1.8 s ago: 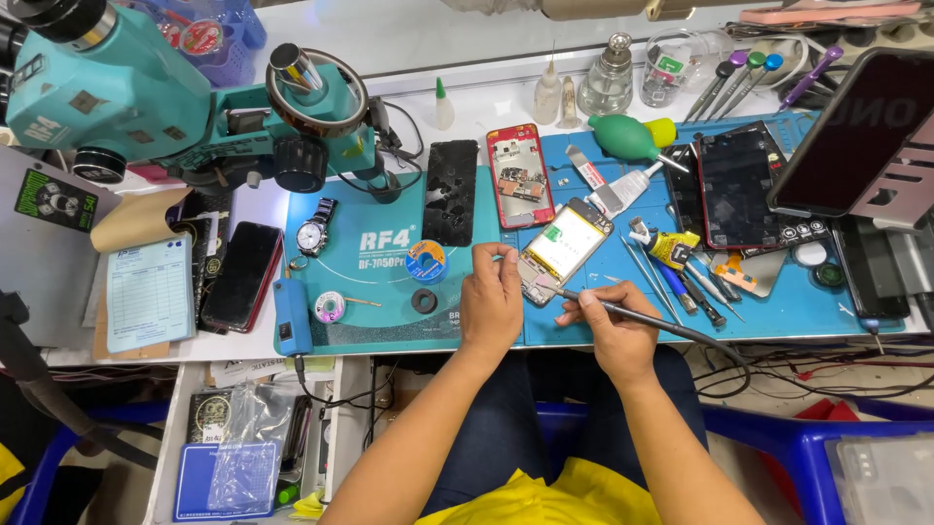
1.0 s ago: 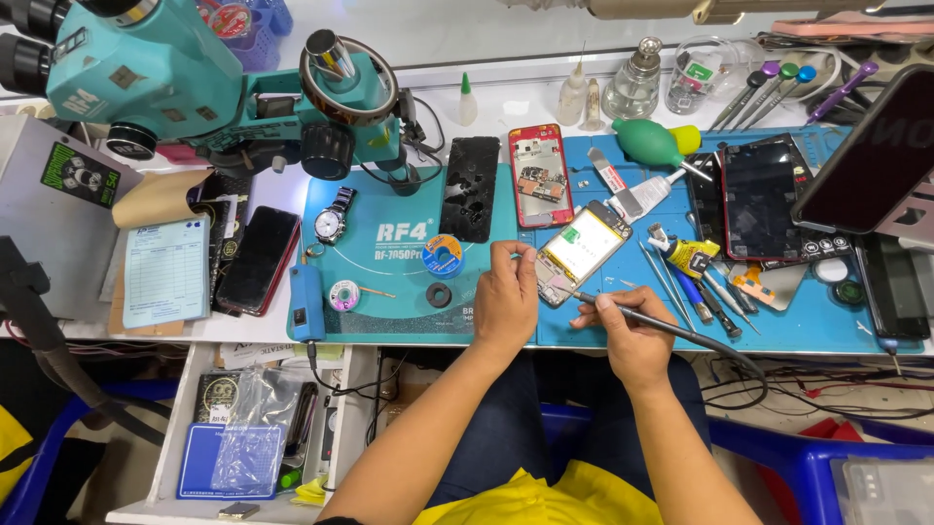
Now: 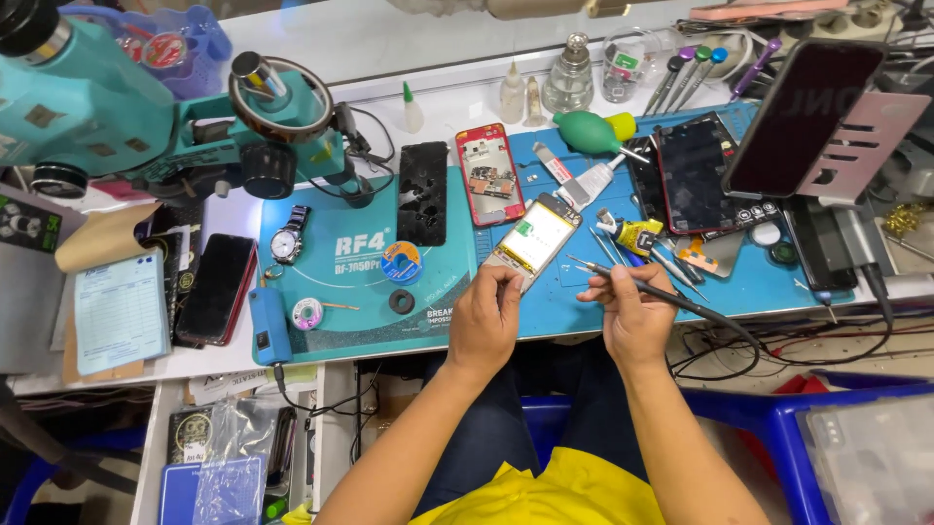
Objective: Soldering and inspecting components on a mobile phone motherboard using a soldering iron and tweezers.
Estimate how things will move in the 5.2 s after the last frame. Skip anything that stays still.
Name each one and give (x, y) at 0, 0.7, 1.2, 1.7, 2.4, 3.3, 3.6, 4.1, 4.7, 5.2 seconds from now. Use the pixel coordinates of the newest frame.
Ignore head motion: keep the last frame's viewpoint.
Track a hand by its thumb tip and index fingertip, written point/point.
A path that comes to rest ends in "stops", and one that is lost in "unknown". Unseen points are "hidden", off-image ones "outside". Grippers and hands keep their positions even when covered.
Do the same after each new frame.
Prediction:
left hand: (517, 278)/(512, 281) (542, 285)/(537, 289) (543, 288)/(538, 290) (542, 287)/(539, 290) stops
right hand: (620, 269)/(626, 274) (607, 277)/(614, 293) (606, 280)/(612, 295) (606, 281)/(613, 297) (608, 279)/(613, 296) (604, 279)/(609, 295) (603, 282)/(609, 293) (604, 284)/(611, 294) (604, 283)/(610, 292) (601, 277)/(606, 260)

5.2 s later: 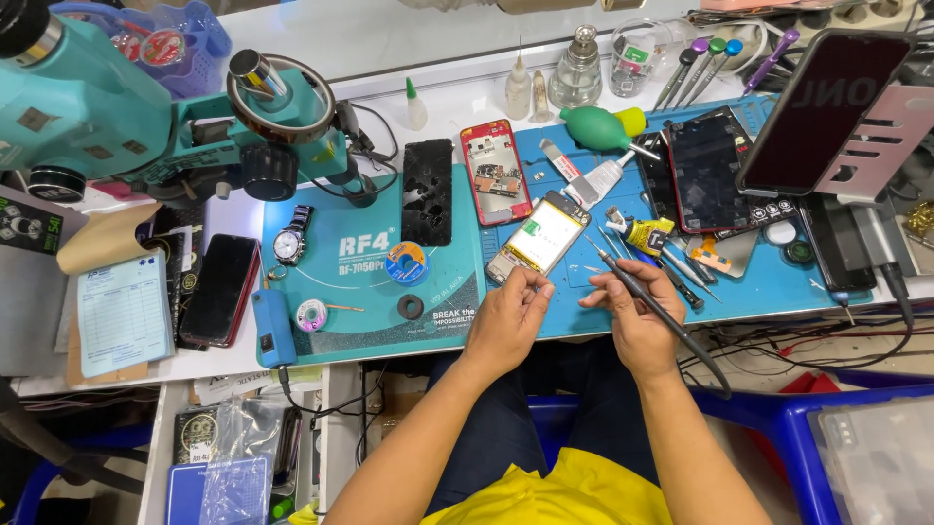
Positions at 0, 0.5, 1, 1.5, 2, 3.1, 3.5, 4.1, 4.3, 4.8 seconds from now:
right hand: (615, 280)/(619, 263) (621, 285)/(612, 283) (620, 286)/(612, 287) (623, 286)/(612, 287) (622, 285)/(611, 286) (625, 281)/(619, 287) (626, 282)/(619, 289) (627, 285)/(619, 292) (624, 286)/(619, 293) (634, 275)/(633, 274)

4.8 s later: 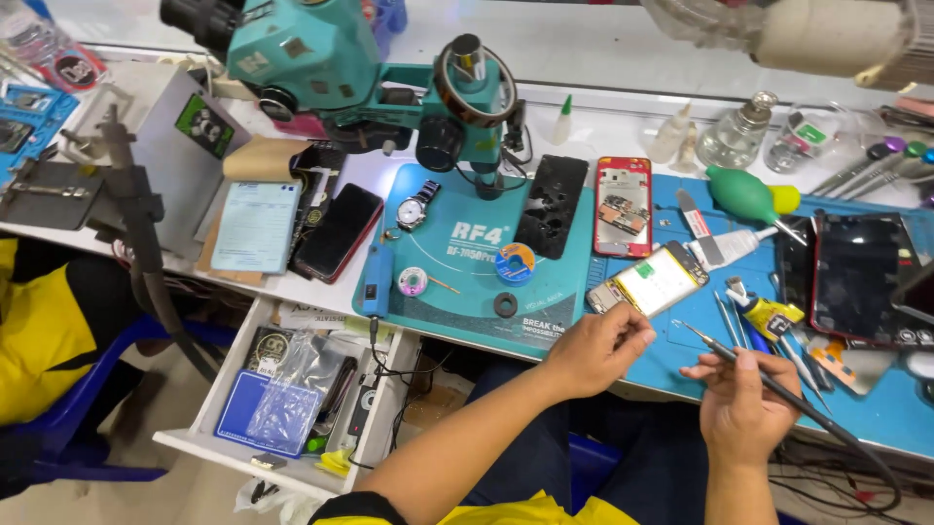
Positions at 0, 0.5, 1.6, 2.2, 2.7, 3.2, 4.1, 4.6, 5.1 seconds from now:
black corded soldering iron: (759, 375) (758, 376) (757, 375) (756, 375) (757, 375) (756, 378) (749, 381) (759, 378) (772, 389)
left hand: (648, 337)/(643, 333) (645, 339)/(640, 333) (644, 338)/(641, 334) (531, 290)/(533, 278) (449, 235)/(456, 233) (436, 246)/(442, 247) (664, 356)/(660, 354) (665, 340)/(662, 342) (669, 340)/(666, 344)
right hand: (746, 354)/(745, 353) (752, 360)/(749, 350) (749, 362)/(745, 352) (747, 363)/(742, 353) (747, 363)/(743, 352) (746, 362)/(743, 352) (729, 362)/(733, 351) (738, 358)/(737, 343) (748, 363)/(736, 361)

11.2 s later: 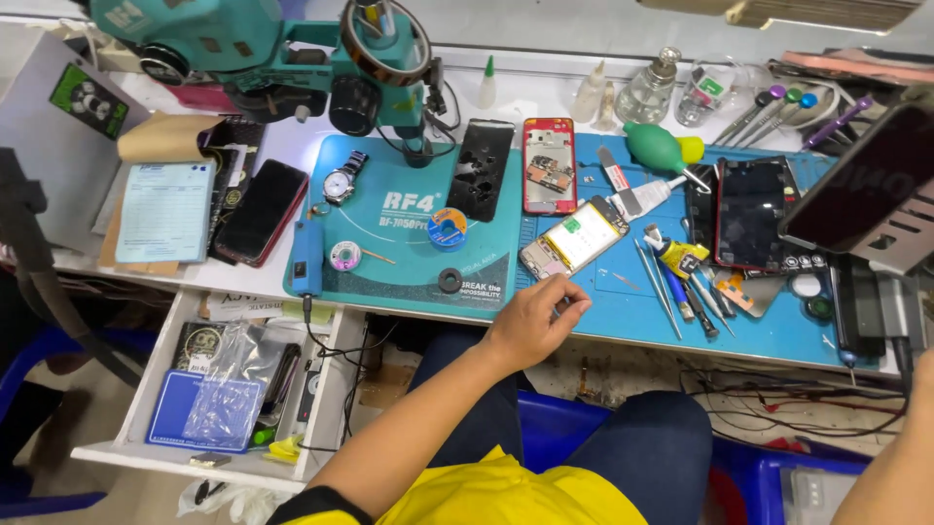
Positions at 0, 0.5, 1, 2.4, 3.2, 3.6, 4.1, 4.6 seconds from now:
black corded soldering iron: hidden outside hidden (659, 298) (693, 308) (690, 306) (696, 303) (781, 341)
left hand: (583, 305)/(580, 304) (558, 288)/(550, 281) (562, 280)/(555, 275) (563, 276)/(564, 274) (608, 264)/(585, 266) (516, 279)/(528, 269) (562, 326)/(553, 325) (559, 289)/(558, 285)

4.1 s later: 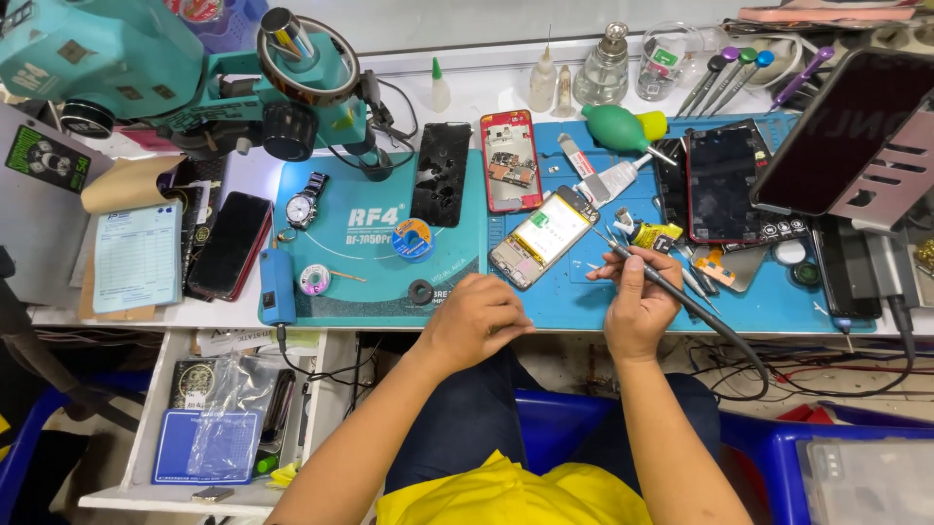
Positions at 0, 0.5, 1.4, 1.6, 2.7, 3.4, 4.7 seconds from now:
black corded soldering iron: (663, 283) (750, 313) outside hidden hidden hidden hidden
small cream flux syringe: (563, 92) (563, 92) (563, 92) (563, 92) (515, 265) (493, 230) (545, 240)
metal tweezers: (633, 275) (633, 275) (633, 275) (633, 275) (633, 275) (614, 253) (610, 262)
left hand: (529, 322)/(520, 323) (521, 286)/(519, 281) (520, 288)/(516, 282) (520, 285)/(516, 272) (512, 258)/(538, 261) (493, 231)/(503, 213) (557, 242)/(556, 231)
right hand: (637, 257)/(631, 251) (728, 270)/(726, 268) outside (648, 177)/(646, 171) (540, 295)/(538, 288) (636, 284)/(627, 257) (606, 264)/(605, 254)

